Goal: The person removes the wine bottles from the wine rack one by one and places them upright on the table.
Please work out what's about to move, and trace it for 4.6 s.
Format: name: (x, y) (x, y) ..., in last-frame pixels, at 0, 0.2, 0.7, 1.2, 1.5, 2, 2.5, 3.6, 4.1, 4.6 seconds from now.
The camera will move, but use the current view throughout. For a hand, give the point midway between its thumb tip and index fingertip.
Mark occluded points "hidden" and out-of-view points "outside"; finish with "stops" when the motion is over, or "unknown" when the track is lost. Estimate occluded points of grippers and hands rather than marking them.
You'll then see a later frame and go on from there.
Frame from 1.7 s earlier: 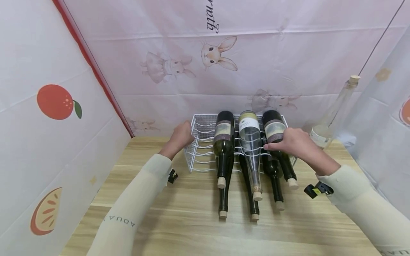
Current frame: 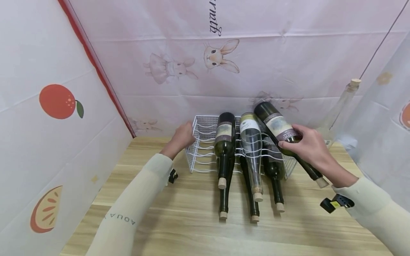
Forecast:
dark green wine bottle with purple label: (286, 137) (286, 136) (286, 132) (287, 130) (286, 129) (285, 128) (282, 128) (275, 127) (269, 125) (264, 129)
left hand: (189, 134) (190, 134) (190, 135) (193, 139) (196, 131) (206, 118) (214, 114) (240, 119) (246, 123) (251, 128)
right hand: (282, 134) (283, 134) (283, 132) (283, 130) (284, 130) (283, 130) (279, 130) (268, 128) (264, 130) (261, 135)

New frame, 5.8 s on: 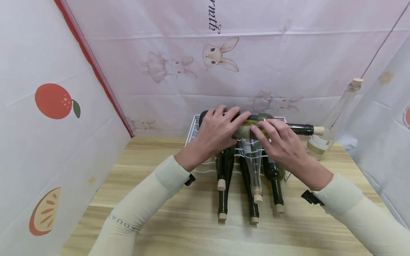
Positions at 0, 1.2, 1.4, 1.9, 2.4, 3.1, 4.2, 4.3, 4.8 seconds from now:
dark green wine bottle with purple label: (254, 126) (222, 117) (218, 117) (204, 112) (187, 112) (170, 114) (146, 120) (145, 121) (141, 123)
left hand: (240, 124) (210, 118) (205, 118) (192, 115) (178, 117) (164, 123) (144, 126) stops
right hand: (256, 130) (259, 136) (257, 138) (257, 139) (257, 139) (254, 141) stops

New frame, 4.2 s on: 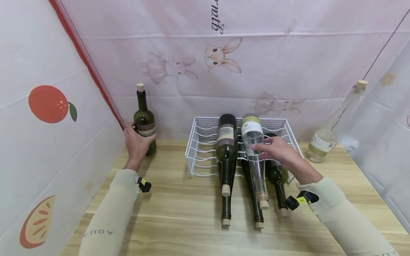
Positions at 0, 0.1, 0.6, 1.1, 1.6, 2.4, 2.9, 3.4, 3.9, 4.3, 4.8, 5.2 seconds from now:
clear wine bottle with white and yellow label: (254, 149) (254, 149) (255, 149) (254, 149) (254, 149) (254, 148) (256, 147) (260, 146) (262, 146) (264, 144) stops
left hand: (143, 128) (142, 128) (140, 130) (140, 130) (140, 130) (136, 124) (133, 123) (136, 119) (142, 116) (152, 115) (169, 117) (181, 119)
right hand: (255, 143) (255, 143) (255, 144) (250, 146) (249, 146) (251, 145) (254, 143) (259, 140) (261, 141) stops

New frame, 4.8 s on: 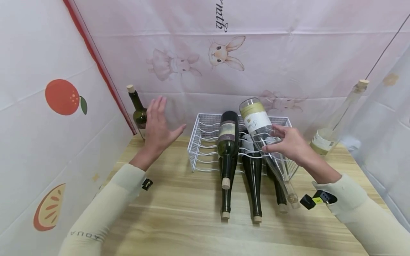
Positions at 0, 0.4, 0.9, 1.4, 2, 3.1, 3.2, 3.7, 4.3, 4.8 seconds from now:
clear wine bottle with white and yellow label: (265, 142) (267, 141) (267, 137) (266, 135) (261, 134) (256, 133) (254, 133) (252, 133) stops
left hand: (173, 113) (184, 115) (195, 116) (205, 118) (214, 123) (232, 129) (234, 128) stops
right hand: (263, 137) (263, 135) (265, 132) (265, 131) (259, 132) (252, 131) (251, 132) (247, 134) stops

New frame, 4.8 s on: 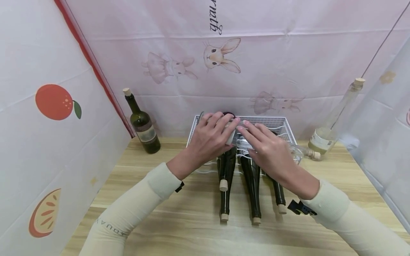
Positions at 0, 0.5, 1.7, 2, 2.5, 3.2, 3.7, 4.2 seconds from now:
clear wine bottle with white and yellow label: (247, 136) (243, 140) (235, 134) (232, 130) (222, 122) (209, 119) (198, 122) (186, 125)
left hand: (233, 131) (230, 135) (219, 131) (215, 128) (204, 124) (190, 126) (179, 132) (173, 138)
right hand: (242, 138) (238, 141) (239, 144) (238, 146) (235, 148) (235, 147) stops

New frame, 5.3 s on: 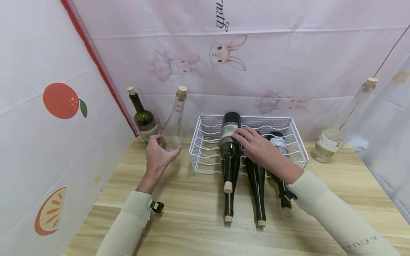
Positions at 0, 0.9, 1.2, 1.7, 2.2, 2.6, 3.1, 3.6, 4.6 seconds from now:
clear wine bottle with white and yellow label: (174, 128) (166, 130) (164, 130) (161, 129) (167, 127) stops
dark green wine bottle with purple label: (229, 145) (230, 144) (230, 145) (230, 145) (230, 145) (231, 145) (230, 143) (232, 140) (236, 132)
left hand: (169, 142) (165, 144) (164, 144) (163, 142) (168, 139) (169, 139) (165, 135) (164, 133) (176, 134)
right hand: (234, 144) (229, 142) (231, 142) (230, 141) (231, 141) (230, 140) (232, 138) (233, 136) (237, 130)

